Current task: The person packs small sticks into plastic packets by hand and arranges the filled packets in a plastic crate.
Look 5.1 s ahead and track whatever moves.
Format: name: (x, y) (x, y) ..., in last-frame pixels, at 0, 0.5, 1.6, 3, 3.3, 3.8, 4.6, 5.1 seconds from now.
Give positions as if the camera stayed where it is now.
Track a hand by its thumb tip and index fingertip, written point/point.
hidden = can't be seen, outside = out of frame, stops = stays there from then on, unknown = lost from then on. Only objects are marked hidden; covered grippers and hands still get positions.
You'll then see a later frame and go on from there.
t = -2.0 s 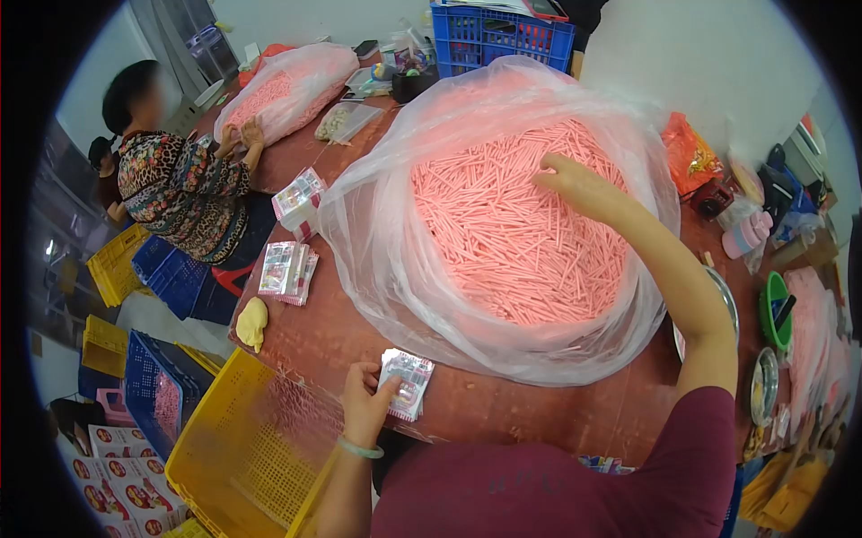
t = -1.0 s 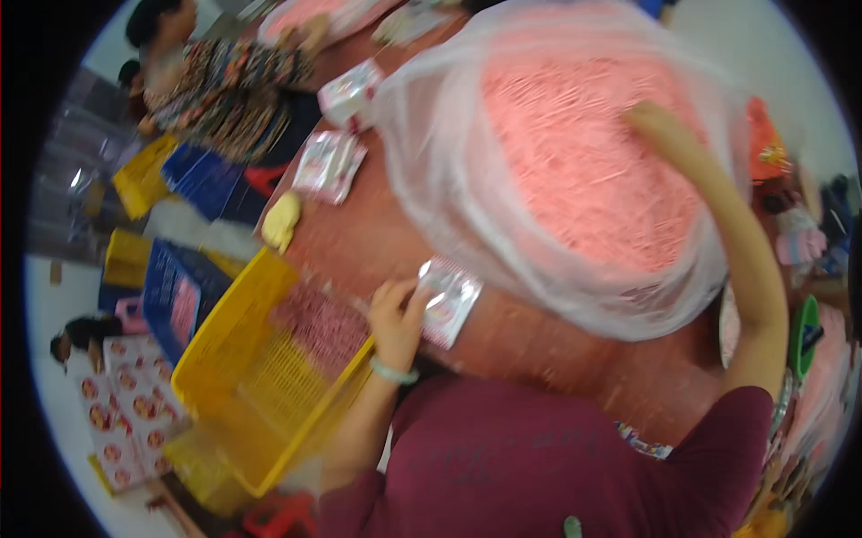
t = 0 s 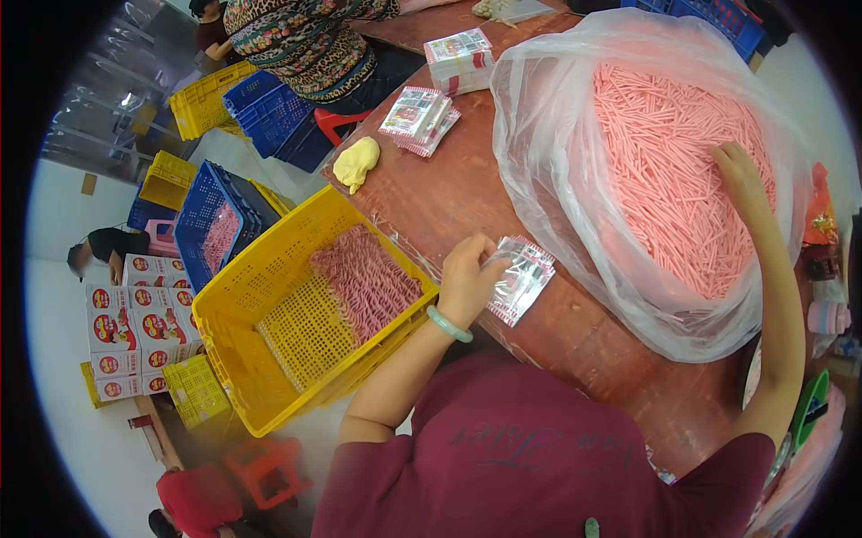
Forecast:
small printed plastic packet: (517, 278) (478, 240) (605, 275) (620, 260) (632, 252) (661, 258) (727, 197) (664, 168)
small bunch of pink sticks: hidden hidden (726, 209) (722, 176) (719, 184) (731, 216) hidden hidden
left hand: (507, 262)/(494, 260) (473, 242)/(472, 239) (599, 248)/(602, 245) (620, 250)/(628, 241) (619, 245)/(625, 245) (640, 250)/(649, 254) (722, 196)/(726, 193) (649, 171)/(660, 176)
right hand: (726, 170)/(714, 149) (731, 152)/(735, 143) (718, 203)/(718, 196) (714, 178)/(714, 173) (709, 184)/(711, 182) (719, 224)/(724, 208) (723, 200)/(725, 151) (698, 208)/(694, 198)

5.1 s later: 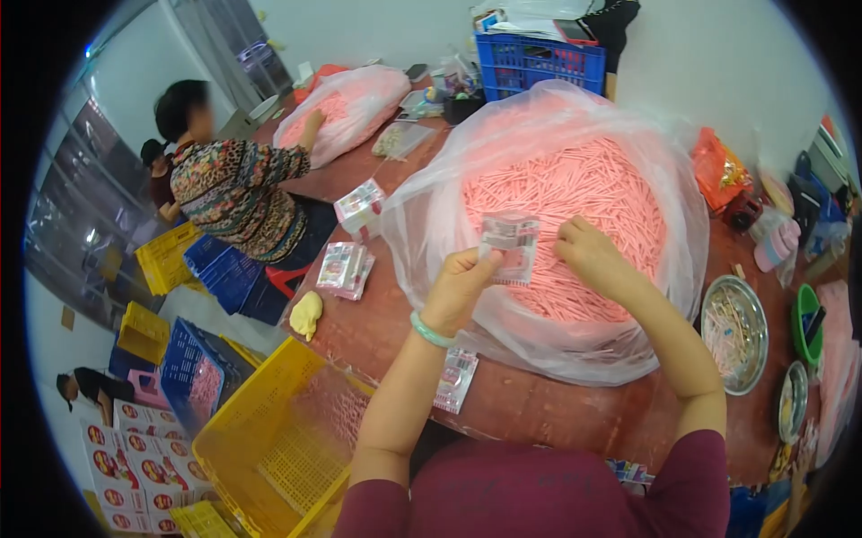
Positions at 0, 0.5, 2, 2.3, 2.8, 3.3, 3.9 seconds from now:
small printed plastic packet: (509, 249) (510, 291) (421, 334) (285, 393) hidden hidden hidden
left hand: (499, 257)/(512, 255) (491, 294)/(508, 282) (431, 331)/(438, 313) (284, 384)/(286, 381) (346, 459)/(345, 462) (345, 466)/(347, 463) (435, 373)/(422, 367)
right hand: (568, 257)/(562, 252) (571, 240)/(559, 227) (425, 321)/(417, 319) (381, 333)/(357, 325) (473, 248)/(459, 232) (515, 237)/(503, 221) (603, 219)/(600, 213)

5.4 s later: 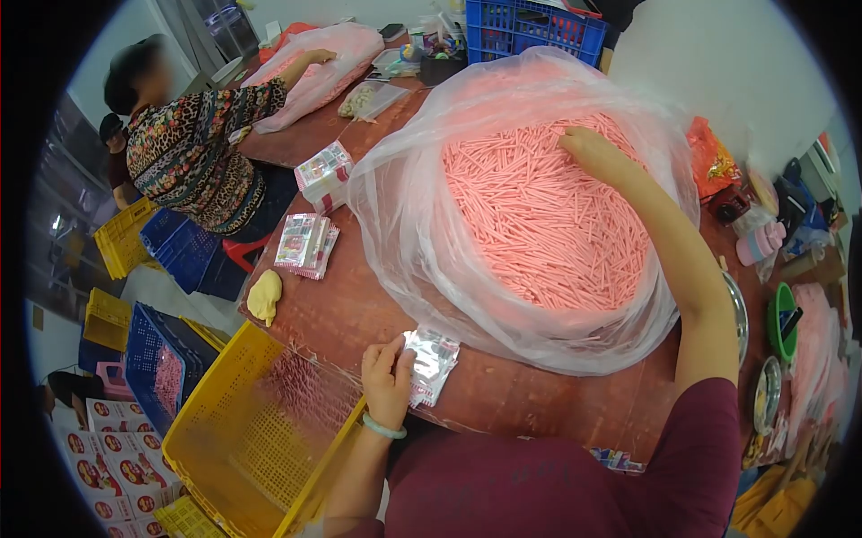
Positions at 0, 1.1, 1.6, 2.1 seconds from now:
small bunch of pink sticks: hidden (583, 133) (566, 163) (576, 166)
right hand: (574, 154)/(570, 152) (572, 135)/(579, 143) (552, 173)/(557, 173) (562, 171)/(561, 171)

